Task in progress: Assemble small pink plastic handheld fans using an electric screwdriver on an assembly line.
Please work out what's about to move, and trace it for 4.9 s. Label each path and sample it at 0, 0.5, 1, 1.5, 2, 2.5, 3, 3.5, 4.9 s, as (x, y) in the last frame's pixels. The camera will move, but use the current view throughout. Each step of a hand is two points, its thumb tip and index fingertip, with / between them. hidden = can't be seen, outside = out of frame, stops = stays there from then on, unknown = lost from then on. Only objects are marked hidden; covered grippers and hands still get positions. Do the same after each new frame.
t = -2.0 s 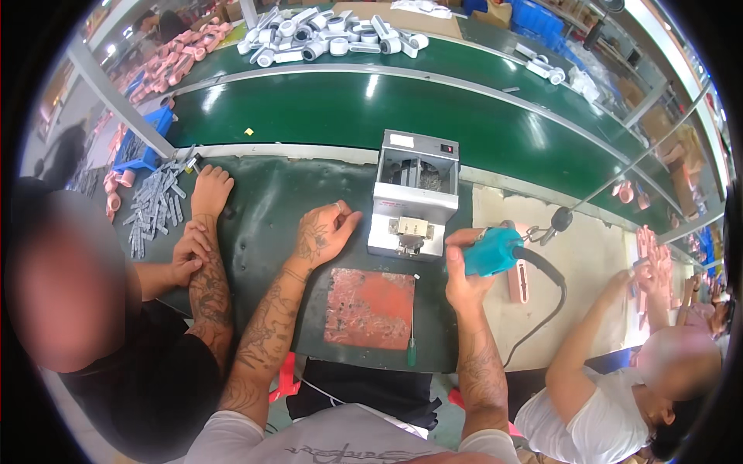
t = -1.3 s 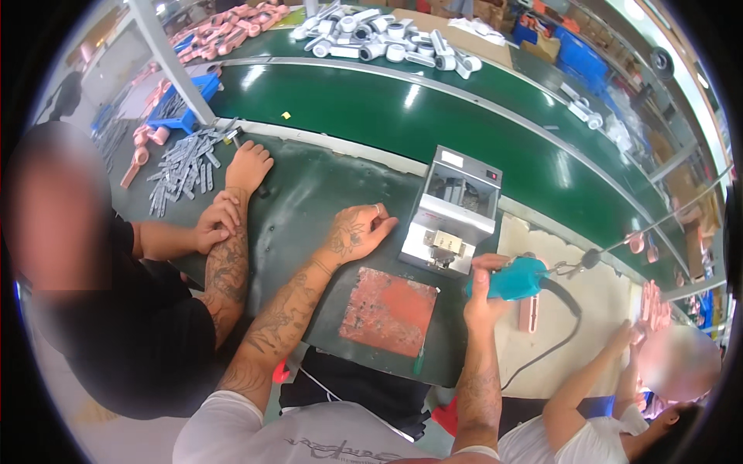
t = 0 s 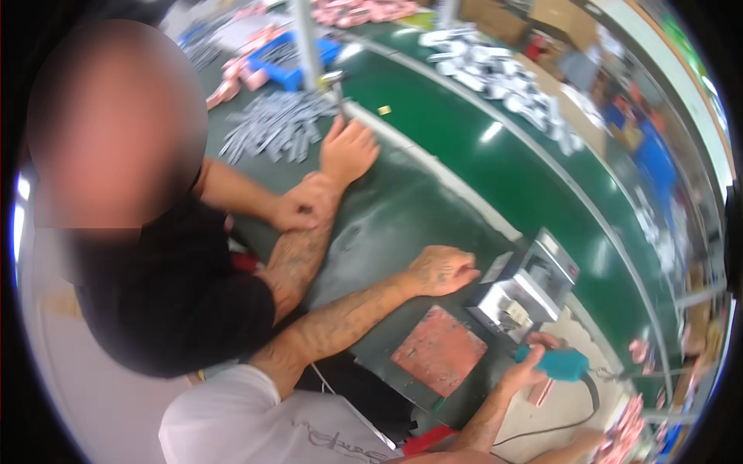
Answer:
teal electric screwdriver: (560, 363) (564, 358) (563, 356) (562, 355) (560, 353) (560, 356) (558, 354) (558, 357) (538, 441)
pink handheld fan: (541, 385) (541, 385) (541, 385) (541, 385) (541, 385) (541, 385) (541, 385) (541, 385) (552, 374)
left hand: (476, 276)/(464, 272) (473, 269)/(462, 267) (474, 270)/(463, 267) (475, 272)/(463, 270) (473, 272)/(462, 270) (473, 270)/(462, 269) (470, 269)/(459, 267) (471, 271)/(460, 268) (541, 379)/(538, 370)
right hand: (539, 346)/(543, 337) (547, 340)/(548, 331) (543, 338)/(547, 331) (545, 338)/(542, 334) (542, 337)/(549, 329) (539, 339)/(545, 330) (539, 338)/(544, 329) (537, 339)/(542, 330) (523, 433)/(538, 418)

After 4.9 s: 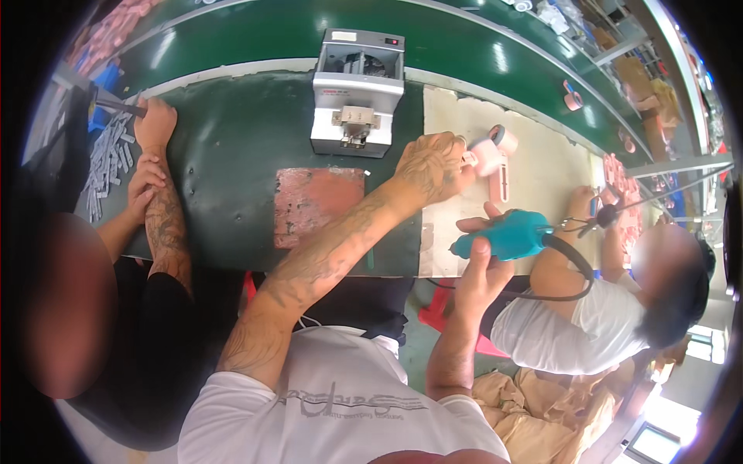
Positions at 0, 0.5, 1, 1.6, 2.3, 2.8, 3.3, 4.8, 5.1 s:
teal electric screwdriver: (509, 237) (499, 195) (406, 85) (424, 126) (426, 101) (421, 102) (423, 153) (485, 141) (495, 146)
pink handheld fan: (476, 158) (368, 201) (353, 194) (343, 194) (338, 195) (330, 191) (329, 194) (156, 162) (141, 194)
left hand: (467, 168)/(458, 162) (366, 206)/(363, 194) (365, 208)/(358, 180) (361, 207)/(353, 180) (361, 207)/(353, 183) (354, 198)/(353, 177) (353, 199)/(355, 182) (227, 145)/(215, 129) (264, 155)/(252, 140)
right hand: (477, 236)/(490, 211) (491, 192)/(446, 159) (360, 83)/(368, 86) (376, 126)/(380, 121) (379, 94)/(379, 96) (372, 96)/(372, 101) (386, 146)/(383, 144) (460, 131)/(465, 127) (471, 134)/(454, 154)

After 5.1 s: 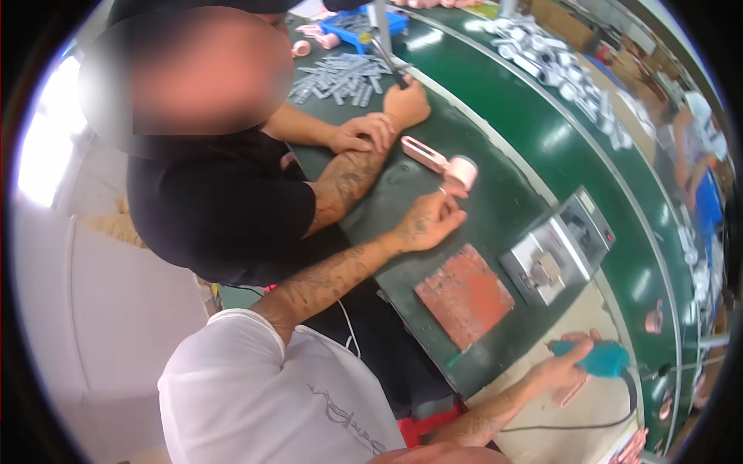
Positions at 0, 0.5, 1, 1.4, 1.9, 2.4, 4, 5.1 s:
teal electric screwdriver: (596, 357) (589, 344) (589, 373) (570, 428) (567, 411) (597, 299) (570, 276) (551, 295)
pink handheld fan: (571, 389) (571, 389) (571, 389) (583, 362) (558, 355) (492, 323) (496, 312) (494, 311)
left hand: (459, 216)/(460, 197) (452, 214)/(448, 208) (492, 320)/(493, 317) (589, 371)/(580, 347) (550, 354)/(554, 342) (487, 322)/(486, 306) (487, 319)/(500, 298) (471, 313)/(498, 299)
right hand: (591, 337)/(567, 341) (588, 325)/(575, 324) (568, 366)/(573, 353) (548, 416)/(561, 403) (548, 417)/(559, 391) (602, 297)/(585, 282) (564, 276)/(557, 274) (551, 306)/(543, 300)

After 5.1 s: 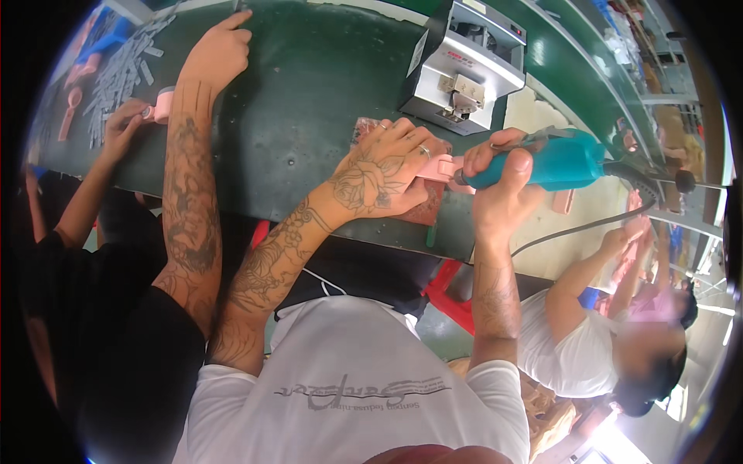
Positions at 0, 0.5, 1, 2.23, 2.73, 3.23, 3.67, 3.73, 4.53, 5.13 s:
teal electric screwdriver: (546, 162) (545, 177) (592, 283) (604, 281) (599, 258) (594, 229) (563, 181) stops
pink handheld fan: (441, 169) (437, 173) (339, 98) (231, 47) stops
pink handheld fan: (563, 200) (563, 200) (563, 200) (549, 140) (531, 141) (504, 184) (428, 181) (418, 180) (398, 197) (410, 198)
left hand: (418, 185)/(437, 154) (431, 174)/(430, 161) (316, 110)/(321, 92) (554, 167)/(538, 137) (536, 151)/(519, 136) (518, 173)/(506, 150) (431, 186)/(423, 155) (422, 190)/(414, 161) (395, 214)/(392, 179) (396, 216)/(385, 176)
right hand: (519, 147)/(495, 135) (505, 169)/(488, 155) (596, 293)/(576, 232) (555, 271)/(543, 238) (560, 241)/(549, 217) (560, 207)/(561, 194) (527, 204)/(558, 192) (505, 213)/(534, 197) (497, 203)/(502, 192) (428, 198)/(453, 153)

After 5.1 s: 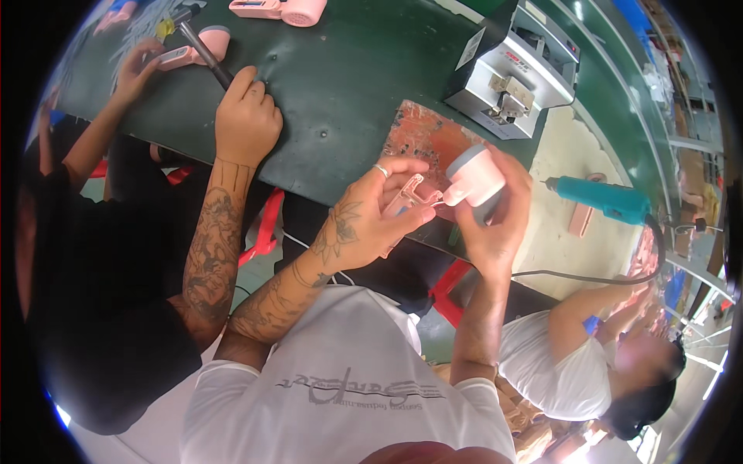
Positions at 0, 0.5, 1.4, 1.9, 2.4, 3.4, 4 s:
pink handheld fan: (441, 194) (450, 203) (447, 215) (439, 224) (426, 203) (429, 195) (427, 191)
pink fan handle cover: hidden hidden hidden (525, 197) (525, 197) (461, 231) (442, 252)
left hand: (427, 209)/(421, 167) (440, 218)/(438, 208) (442, 239)/(442, 230) (439, 248)/(438, 234) (426, 198)/(441, 210) (417, 185)/(444, 189) (429, 201)/(446, 189)
right hand: (459, 197)/(494, 155) (470, 207)/(508, 158) (466, 228)/(493, 177) (465, 234)/(477, 180) (475, 219)/(500, 187) (442, 230)/(461, 205) (420, 257)/(446, 219)

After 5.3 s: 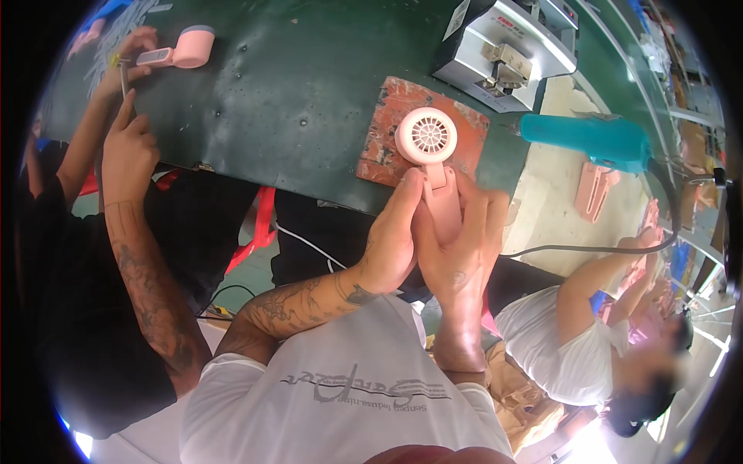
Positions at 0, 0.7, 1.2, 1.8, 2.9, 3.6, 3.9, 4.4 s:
teal electric screwdriver: (590, 139) (590, 139) (590, 139) (590, 139) (650, 122) (625, 161) (615, 160) (598, 156)
pink handheld fan: (435, 176) (405, 160) (404, 151) (412, 140) (487, 168) (484, 163) stops
left hand: (408, 170)/(450, 166) (414, 170)/(432, 145) (402, 162)/(426, 135) (414, 174)/(410, 135) (475, 182)/(477, 145) (475, 177)/(472, 142) (475, 180)/(469, 145) (472, 177)/(465, 147)
right hand: (428, 207)/(454, 174) (414, 251)/(465, 211) (413, 230)/(425, 224) (542, 156)/(574, 140) (632, 92)/(598, 64) (609, 153)/(573, 103) (595, 150)/(563, 110) (569, 140)/(542, 130)

